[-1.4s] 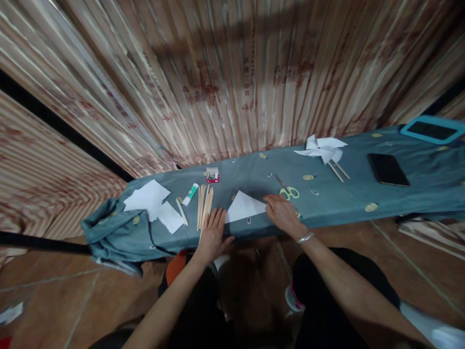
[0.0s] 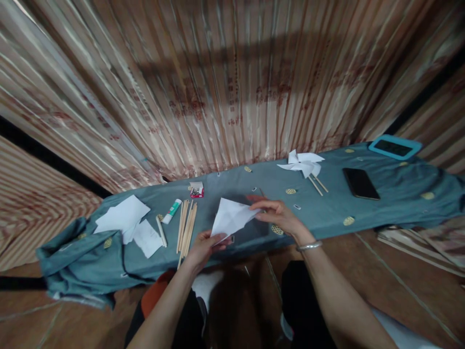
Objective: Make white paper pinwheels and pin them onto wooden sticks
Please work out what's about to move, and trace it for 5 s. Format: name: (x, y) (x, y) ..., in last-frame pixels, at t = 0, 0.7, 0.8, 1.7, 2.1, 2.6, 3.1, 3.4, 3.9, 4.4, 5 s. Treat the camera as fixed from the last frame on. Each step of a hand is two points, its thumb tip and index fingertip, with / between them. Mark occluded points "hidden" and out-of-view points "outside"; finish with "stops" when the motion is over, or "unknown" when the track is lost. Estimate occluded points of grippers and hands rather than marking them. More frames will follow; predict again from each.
white creased paper square: (232, 217) (224, 189) (219, 188) (192, 181) (199, 185) (205, 184) stops
scissors with light green handles: (272, 207) (261, 208) (256, 211) (225, 237) (227, 233) stops
left hand: (228, 233)/(226, 234) (226, 205)/(223, 203) (227, 204)/(223, 199) (204, 192)/(198, 187) (209, 197)/(204, 191) (213, 197)/(207, 190) (212, 197)/(206, 189) (214, 198)/(206, 189) (214, 198)/(206, 189) (213, 198)/(205, 189) (208, 197)/(206, 194)
right hand: (254, 215)/(249, 211) (263, 211)/(263, 209) (255, 211)/(256, 209) (219, 243)/(216, 234) (221, 238)/(218, 230) (223, 236)/(219, 231) (223, 235)/(219, 231) (223, 235)/(219, 231) (223, 235)/(219, 231) (221, 238)/(219, 232) (222, 239)/(221, 232)

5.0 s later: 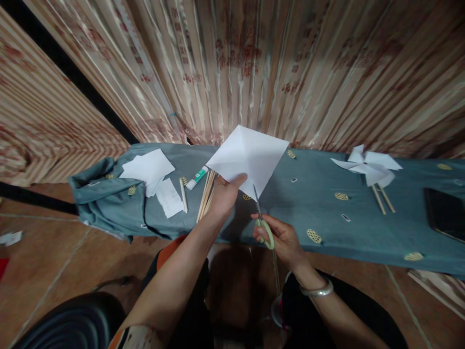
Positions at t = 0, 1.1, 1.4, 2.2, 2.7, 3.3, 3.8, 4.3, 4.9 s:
white creased paper square: (248, 160) (259, 167) (259, 167) (264, 171) (265, 173) (265, 175) (264, 175) (245, 165) (281, 208)
scissors with light green handles: (262, 221) (265, 217) (265, 217) (269, 215) (270, 214) (270, 214) (269, 215) (280, 229) (332, 200)
left hand: (249, 174)/(245, 170) (255, 183)/(250, 177) (256, 184)/(250, 178) (259, 187)/(255, 184) (260, 190)/(256, 187) (261, 190)/(255, 187) (261, 191)/(255, 187) (245, 179)/(241, 172) (267, 210)/(263, 209)
right hand: (255, 228)/(250, 217) (258, 224)/(253, 215) (258, 224)/(254, 215) (261, 220)/(259, 219) (260, 222)/(266, 227) (260, 221)/(262, 224) (259, 222)/(262, 226) (272, 240)/(267, 230) (320, 197)/(314, 192)

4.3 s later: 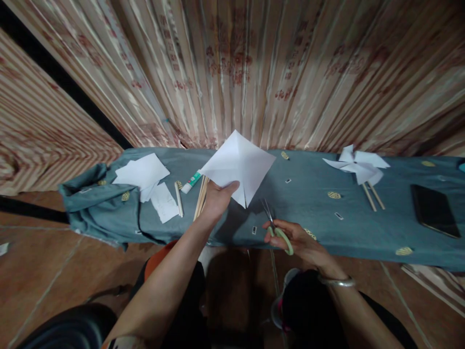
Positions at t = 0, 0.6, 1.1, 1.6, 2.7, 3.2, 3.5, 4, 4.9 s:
white creased paper square: (239, 168) (275, 209) (279, 198) (277, 186) (249, 165) stops
scissors with light green handles: (275, 230) (324, 199) (324, 196) (323, 194) (259, 230) stops
left hand: (239, 182)/(236, 174) (262, 211)/(258, 210) (259, 195)/(256, 190) (246, 179)/(250, 180) (235, 166)/(230, 160) (238, 169)/(234, 162) stops
right hand: (267, 241)/(263, 231) (313, 197)/(307, 192) (307, 198)/(310, 192) (304, 193)/(310, 189) (254, 238)/(245, 228) (253, 234)/(246, 226) (252, 234)/(247, 226) (248, 234)/(246, 227) (246, 234)/(247, 231)

